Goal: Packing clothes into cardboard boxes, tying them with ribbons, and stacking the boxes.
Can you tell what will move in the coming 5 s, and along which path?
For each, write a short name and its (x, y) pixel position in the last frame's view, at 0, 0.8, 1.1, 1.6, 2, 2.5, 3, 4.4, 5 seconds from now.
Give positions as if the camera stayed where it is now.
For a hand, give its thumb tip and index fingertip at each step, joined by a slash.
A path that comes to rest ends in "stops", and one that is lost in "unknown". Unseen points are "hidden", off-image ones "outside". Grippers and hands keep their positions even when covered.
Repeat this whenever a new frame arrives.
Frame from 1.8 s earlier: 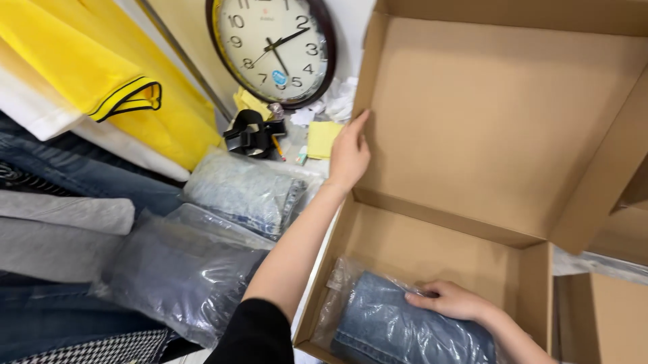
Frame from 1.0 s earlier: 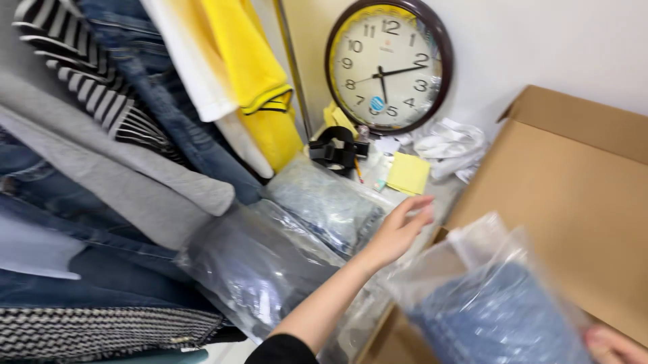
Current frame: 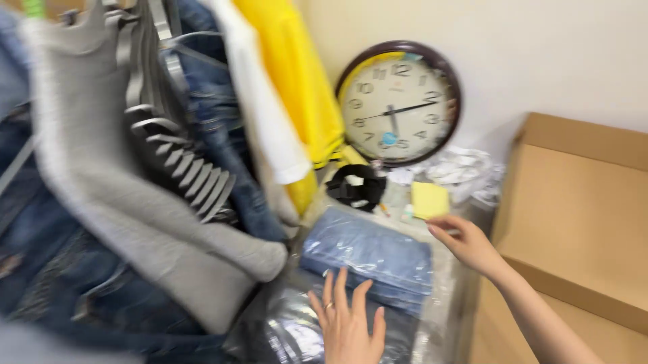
brown cardboard box: (572, 268) (577, 284) (600, 291) outside outside outside outside outside outside
left hand: (383, 311)/(372, 284) (507, 186)/(490, 184) (524, 203)/(498, 197) (482, 319)/(488, 308) outside outside outside (539, 253)/(531, 235) outside/(480, 355)
right hand: (432, 231)/(426, 227) outside outside outside outside outside outside outside outside

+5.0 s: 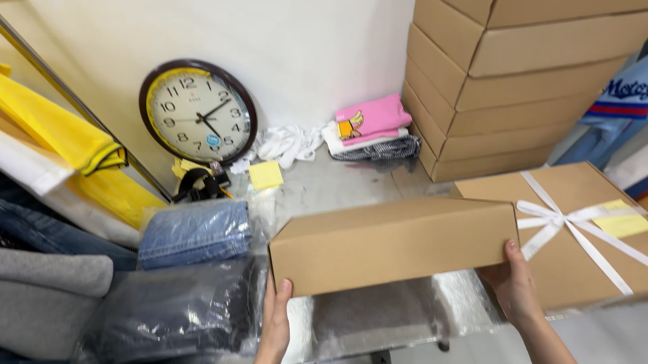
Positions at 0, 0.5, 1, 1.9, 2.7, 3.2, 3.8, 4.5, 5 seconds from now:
brown cardboard box: (393, 246) (370, 253) outside outside hidden hidden hidden hidden hidden
brown cardboard box: (567, 233) (567, 233) (567, 233) (567, 233) (567, 233) (520, 247) (404, 243) (388, 253) (385, 249)
yellow sticky note: (620, 218) (620, 218) (620, 218) (620, 218) (620, 218) (620, 218) (620, 218) (432, 241) (377, 190)
left hand: (285, 281)/(278, 259) (291, 311)/(284, 299) (297, 120)/(295, 89) outside (460, 136)/(435, 127) (460, 286)/(438, 272) (333, 286)/(327, 274) (303, 293)/(277, 279) (342, 203)/(335, 188)
right hand: (509, 243)/(492, 230) (466, 279)/(461, 271) outside outside (629, 133)/(632, 125) (644, 254)/(637, 256) (500, 260)/(496, 259) (427, 224)/(429, 221) (393, 181)/(394, 180)

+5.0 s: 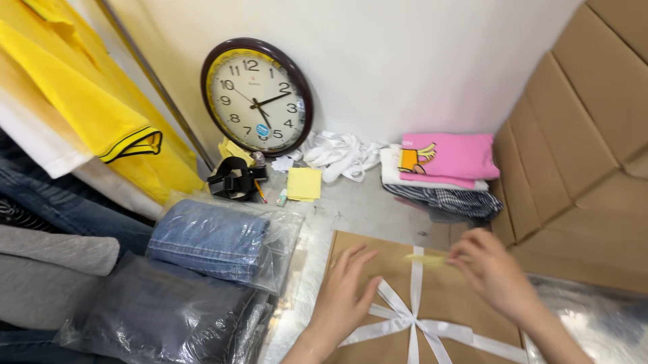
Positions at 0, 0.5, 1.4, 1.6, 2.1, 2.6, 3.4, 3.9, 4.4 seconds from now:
white ribbon: (413, 321) (413, 321) (413, 331) (422, 327) (438, 330) (428, 323) (454, 324) (504, 290) (641, 224)
yellow sticky note: (427, 260) (301, 180) stops
left hand: (374, 278)/(372, 254) (295, 181)/(291, 181) (369, 279)/(351, 274) (396, 338)/(380, 325) (396, 332)/(392, 332) (297, 362)/(293, 353) (470, 329)/(445, 324) (522, 232)/(519, 257) outside
right hand: (452, 262)/(454, 260) (406, 248)/(410, 221) (430, 360)/outside (446, 363)/outside outside (479, 352)/(475, 334) (466, 329)/(468, 330) (461, 310)/(496, 230) outside/(590, 242)

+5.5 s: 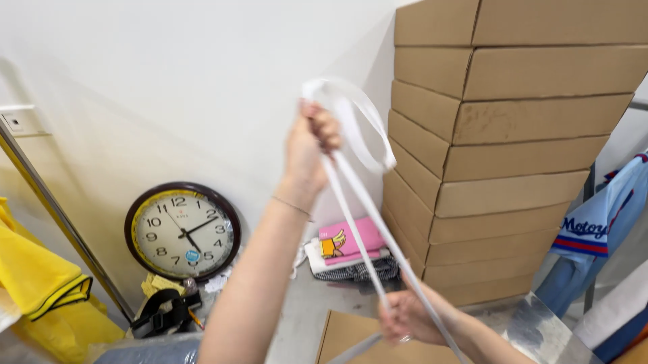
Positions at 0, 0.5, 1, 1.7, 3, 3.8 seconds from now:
white ribbon: (349, 177) (280, 255) (314, 213) (315, 283) (266, 279) (268, 244)
left hand: (307, 102)/(313, 119) (119, 189)/(141, 196) (267, 207)/(294, 198) (269, 254)/(259, 279) (295, 286)/(292, 258) (284, 258)/(278, 246)
right hand: (408, 259)/(389, 320) (401, 280)/(399, 295) (282, 137)/(282, 157) (392, 269)/(394, 253) (300, 247)/(301, 252) (392, 319)/(403, 307)

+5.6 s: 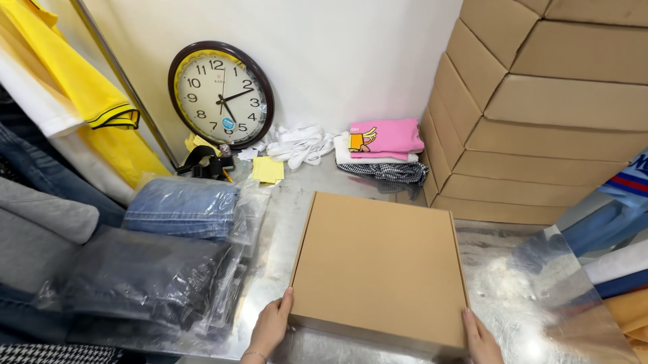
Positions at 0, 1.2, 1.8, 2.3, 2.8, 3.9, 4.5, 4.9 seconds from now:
brown cardboard box: (380, 271) (386, 291) (395, 217) (385, 214) stops
gray jeans in plastic bag: hidden hidden (368, 245) (368, 245) (370, 257) (165, 215) (155, 200) (165, 196)
left hand: (291, 289)/(295, 316) (296, 330)/(291, 320) (332, 141)/(326, 113) (312, 175)/(310, 159) (325, 295)/(320, 275) (121, 185)/(119, 194) (186, 198)/(178, 178) (348, 327)/(354, 297)
right hand: (468, 311)/(466, 310) (486, 301)/(459, 312) (471, 343)/(476, 327) (453, 306)/(466, 290) (411, 254)/(425, 264) (258, 199)/(247, 199) (335, 245)/(333, 243) (444, 320)/(470, 321)

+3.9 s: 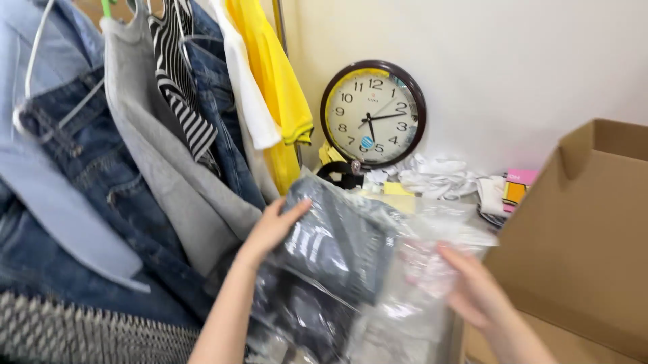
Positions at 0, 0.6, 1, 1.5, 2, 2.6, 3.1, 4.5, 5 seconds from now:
brown cardboard box: (572, 273) (572, 273) (572, 273) (572, 273) (572, 273) (572, 273) (572, 273) outside outside
gray jeans in plastic bag: (344, 243) (321, 216) (330, 214) stops
beige garment in plastic bag: outside outside outside outside outside (299, 257) (300, 265) (280, 241) (280, 241)
left hand: (311, 202)/(291, 201) (345, 220)/(341, 197) outside outside outside/(478, 306) (242, 222)/(232, 216) (291, 235)/(282, 214) (436, 334)/(453, 333) outside
right hand: (439, 250)/(421, 244) (502, 323)/(493, 315) outside outside outside (365, 279)/(375, 287) (416, 306)/(411, 293) outside outside

